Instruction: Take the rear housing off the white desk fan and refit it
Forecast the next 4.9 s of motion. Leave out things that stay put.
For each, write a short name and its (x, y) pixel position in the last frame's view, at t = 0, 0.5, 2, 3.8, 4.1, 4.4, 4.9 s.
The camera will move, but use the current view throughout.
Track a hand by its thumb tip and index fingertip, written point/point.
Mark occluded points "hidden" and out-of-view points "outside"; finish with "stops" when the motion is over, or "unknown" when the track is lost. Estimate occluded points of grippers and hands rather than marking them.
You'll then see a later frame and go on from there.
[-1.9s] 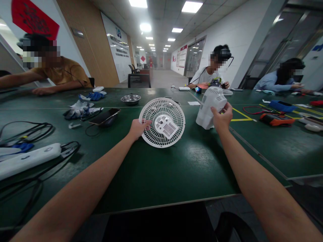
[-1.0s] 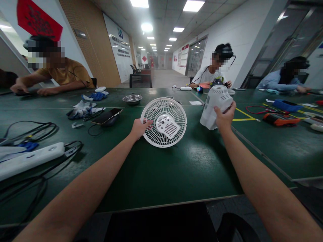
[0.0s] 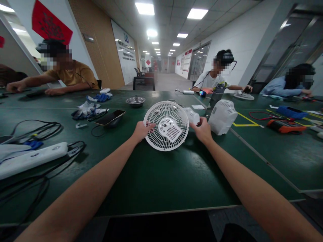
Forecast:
white fan grille with motor: (166, 126) (167, 125) (165, 122) (160, 131) (157, 133) (158, 134) (160, 134)
white vented rear housing: (192, 117) (187, 125) (185, 120) stops
right hand: (190, 122)/(198, 118) (184, 128)/(192, 122) (178, 124)/(172, 124) (171, 132)/(176, 131) (167, 136)/(171, 129) (167, 137)/(170, 127) (184, 129)/(189, 116)

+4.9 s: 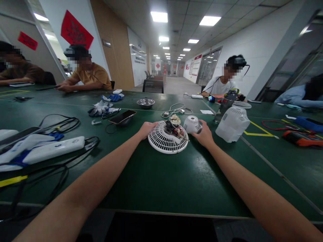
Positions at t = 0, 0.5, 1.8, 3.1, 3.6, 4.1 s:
white fan grille with motor: (168, 136) (169, 136) (168, 144) (170, 148) stops
white vented rear housing: (192, 125) (191, 114) (177, 129) stops
left hand: (159, 123)/(156, 126) (160, 124)/(156, 129) (172, 138)/(169, 129) (171, 138)/(169, 129) (171, 139)/(170, 128) (170, 135)/(171, 118)
right hand: (192, 133)/(198, 121) (193, 123)/(201, 116) (183, 138)/(184, 121) (179, 139)/(182, 120) (179, 140)/(182, 121) (181, 142)/(185, 120)

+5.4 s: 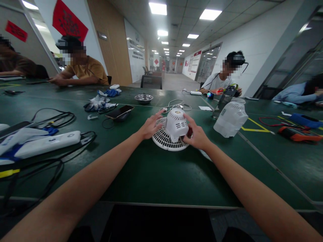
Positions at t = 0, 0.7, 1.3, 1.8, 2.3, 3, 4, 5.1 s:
white fan grille with motor: (171, 137) (171, 136) (177, 119) (178, 125) (172, 122) stops
white vented rear housing: (177, 124) (179, 123) (187, 123) (196, 119) (206, 125) (206, 125) (206, 125) hidden
white vented rear housing: hidden hidden hidden hidden (241, 113) (248, 95) (237, 107) (238, 107)
stack of white plastic housings: (231, 119) (231, 119) (231, 119) (231, 119) (233, 119) (236, 103) (229, 115) (229, 117)
left hand: (163, 123)/(163, 110) (159, 121)/(160, 119) (162, 118)/(164, 117) (166, 123)/(163, 122) (160, 122)/(158, 120) stops
right hand: (185, 137)/(184, 115) (183, 135)/(188, 113) (193, 121)/(183, 124) (195, 123)/(201, 113) (226, 118)/(240, 108) (222, 114)/(238, 112) (226, 120)/(239, 114) (231, 116)/(245, 111)

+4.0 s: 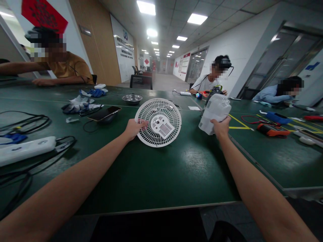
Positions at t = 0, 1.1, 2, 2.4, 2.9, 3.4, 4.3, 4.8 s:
white fan grille with motor: (158, 122) (158, 122) (157, 122) (158, 122) (158, 122) (160, 129) (156, 136) (156, 137)
white vented rear housing: (220, 106) (221, 106) (186, 116) (183, 120) (177, 118) (177, 118) (179, 120) (178, 116)
left hand: (148, 122)/(147, 121) (148, 123)/(147, 121) (148, 123)/(147, 122) (149, 123)/(147, 123) (147, 121)/(147, 121) (136, 110)/(147, 122) (147, 120)/(146, 126) (146, 120)/(146, 126)
right hand: (211, 119)/(223, 113) (216, 115)/(228, 110) (186, 123)/(195, 116) (183, 126)/(190, 121) (172, 125)/(165, 129) (173, 128)/(182, 120) (181, 129)/(187, 116) (190, 117)/(184, 119)

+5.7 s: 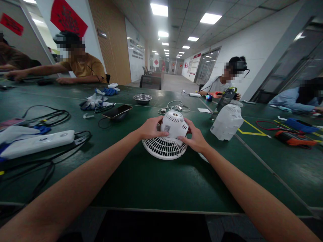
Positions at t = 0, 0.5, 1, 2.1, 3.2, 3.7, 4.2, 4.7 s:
white fan grille with motor: (165, 143) (165, 143) (165, 143) (165, 143) (171, 136) (171, 136) (172, 126) (171, 124)
white vented rear housing: (174, 126) (175, 126) (175, 127) (175, 128) (179, 123) (180, 123) (184, 115) (181, 126)
left hand: (168, 135)/(170, 122) (169, 136)/(170, 124) (168, 137)/(170, 122) (170, 142)/(173, 112) (159, 122)/(159, 116) (157, 120)/(158, 121) (158, 115)/(159, 117) (161, 120)/(159, 121)
right hand: (178, 137)/(181, 118) (178, 137)/(181, 119) (177, 137)/(181, 119) (180, 143)/(181, 117) (190, 133)/(189, 118) (182, 139)/(188, 117) (188, 127)/(188, 121) (186, 125)/(178, 128)

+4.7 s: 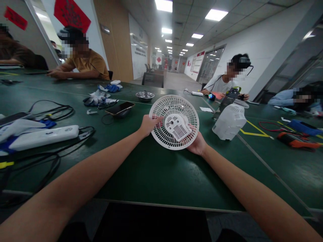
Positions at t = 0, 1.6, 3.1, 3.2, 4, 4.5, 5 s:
white fan grille with motor: (174, 122) (169, 122) (169, 122) (169, 122) (169, 121) (169, 121) (168, 129)
white vented rear housing: (183, 124) (204, 124) hidden hidden hidden hidden hidden
white vented rear housing: hidden (244, 107) (236, 102) (221, 104) (191, 121) stops
stack of white plastic housings: (230, 121) (233, 114) (224, 120) (226, 121) stops
left hand: (164, 117)/(161, 118) (159, 118)/(157, 119) (159, 118)/(157, 118) (159, 118)/(157, 118) (159, 118)/(158, 118) (156, 111)/(157, 119) (148, 108)/(161, 117)
right hand: (188, 123)/(180, 127) (221, 120)/(239, 119) (226, 115)/(248, 108) (214, 117)/(232, 108) (185, 127)/(187, 136) (181, 126)/(178, 127) (178, 134)/(186, 124)

